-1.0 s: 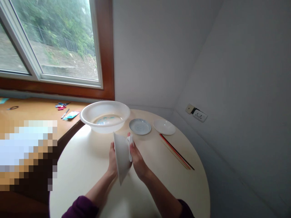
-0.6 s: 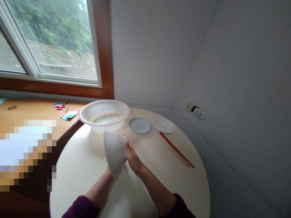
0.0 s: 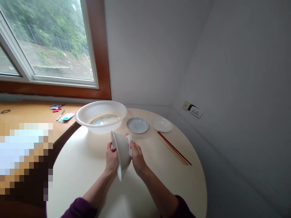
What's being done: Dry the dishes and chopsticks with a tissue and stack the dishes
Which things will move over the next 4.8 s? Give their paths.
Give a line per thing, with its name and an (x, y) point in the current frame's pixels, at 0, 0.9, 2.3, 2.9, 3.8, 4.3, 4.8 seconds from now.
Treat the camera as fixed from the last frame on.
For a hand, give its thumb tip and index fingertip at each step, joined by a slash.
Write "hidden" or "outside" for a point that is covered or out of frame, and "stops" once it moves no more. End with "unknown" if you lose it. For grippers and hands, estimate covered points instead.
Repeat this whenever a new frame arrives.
white bowl with floral pattern: (121, 155) (126, 147) (138, 120) (137, 121) stops
white tissue: (130, 145) (145, 160) (142, 126) (140, 128) (140, 131) (156, 126) (163, 131)
right hand: (130, 139)/(123, 137) (138, 162)/(139, 145) (142, 128)/(140, 126) (141, 129)/(139, 127) (141, 131)/(141, 130) (157, 128)/(156, 125) (162, 132)/(164, 134)

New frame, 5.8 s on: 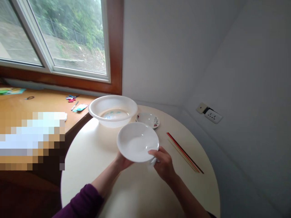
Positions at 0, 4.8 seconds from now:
white tissue: (154, 160) (138, 135)
right hand: (154, 153)/(148, 152) (134, 149)/(132, 137)

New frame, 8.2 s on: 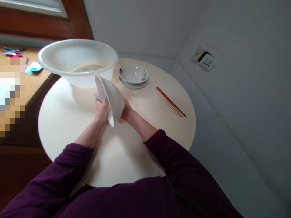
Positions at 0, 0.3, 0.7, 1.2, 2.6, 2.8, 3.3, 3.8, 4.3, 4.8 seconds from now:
plain white bowl: (110, 100) (114, 101) (118, 105) (116, 106) (141, 70) (143, 55) (136, 69) (133, 72) (132, 72) (130, 73)
white tissue: hidden hidden hidden hidden (164, 93) (156, 77) (147, 80) (144, 82) (156, 84) (171, 86)
right hand: (114, 87)/(104, 96) (120, 93)/(104, 98) (126, 103)/(117, 102) unknown

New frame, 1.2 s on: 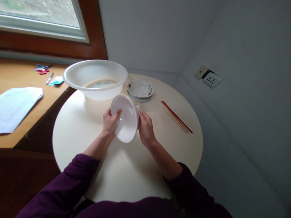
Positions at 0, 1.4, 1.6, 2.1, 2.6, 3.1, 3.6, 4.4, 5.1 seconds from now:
plain white bowl: (124, 118) (149, 88) (151, 75) (143, 85) (140, 87) (139, 87) stops
white tissue: hidden (170, 109) (162, 93) (153, 94) (151, 96) (162, 98) (176, 101) (166, 130) (143, 118)
dark brown chopstick: (177, 117) (177, 117) (177, 117) (177, 117) (177, 117) (177, 117) (177, 117) (159, 125) (130, 123)
orange and pale wooden chopsticks: (175, 117) (175, 117) (175, 117) (175, 117) (175, 117) (175, 117) (175, 117) (159, 126) (130, 125)
left hand: (121, 109)/(119, 109) (118, 108)/(122, 109) (121, 109)/(122, 115) (122, 111)/(122, 116) (123, 112)/(123, 118) (123, 112)/(123, 118) (124, 112)/(123, 118) (130, 120)/(130, 122) (123, 123)/(126, 121)

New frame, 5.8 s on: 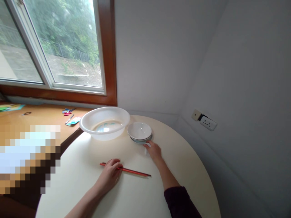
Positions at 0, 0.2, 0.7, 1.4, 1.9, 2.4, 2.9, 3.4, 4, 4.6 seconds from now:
white bowl with floral pattern: (140, 137) (141, 138) (145, 136) (149, 135) stops
plain white bowl: (140, 131) (141, 131) (144, 129) (148, 129) stops
blue-gray plate: (141, 142) (142, 142) (145, 140) (148, 139) stops
white tissue: (146, 149) (148, 148) (151, 148) (153, 148) (156, 162) (153, 167) (154, 169) (158, 158) (143, 168) (133, 168)
dark brown chopstick: (127, 170) (126, 169) (126, 168) (126, 167) (126, 168) (125, 167) (128, 165) (128, 151) (136, 161) (134, 158)
left hand: (120, 168)/(123, 169) (120, 167)/(123, 169) (115, 167)/(119, 166) (113, 164)/(117, 164) (113, 164)/(116, 163) (111, 163)/(115, 162) (115, 162)/(117, 164) (116, 156)/(115, 158) (131, 169)/(126, 176) (129, 175)/(125, 175)
right hand: (144, 144)/(146, 143) (146, 144)/(148, 143) (150, 142)/(152, 141) (154, 143)/(154, 140) (155, 156)/(155, 155) (153, 157)/(152, 157) (152, 157)/(153, 161) (160, 154)/(159, 152) (142, 160)/(144, 161) (134, 172)/(133, 163)

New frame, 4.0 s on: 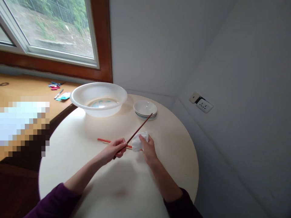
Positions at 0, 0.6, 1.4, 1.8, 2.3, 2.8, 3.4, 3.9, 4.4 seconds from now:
white tissue: (139, 142) (130, 141) (133, 139) (133, 141) (154, 130) (156, 130) (148, 133) (146, 135) (142, 138)
dark brown chopstick: (134, 135) (132, 133) (136, 135) (142, 138) (133, 140) (130, 133) (120, 133) (114, 133) (111, 141)
left hand: (128, 142)/(123, 148) (126, 147)/(122, 147) (129, 144)/(124, 149) (131, 146)/(128, 150) (125, 142)/(122, 146) (114, 132)/(115, 133) (112, 129)/(113, 129) (111, 130)/(113, 132) (116, 133)/(117, 137)
right hand: (139, 135)/(140, 136) (131, 145)/(130, 137) (136, 142)/(132, 141) (132, 143)/(134, 149) (154, 131)/(155, 136) (155, 131)/(156, 134) (147, 136)/(146, 138) (147, 138)/(149, 144) (143, 140)/(143, 143)

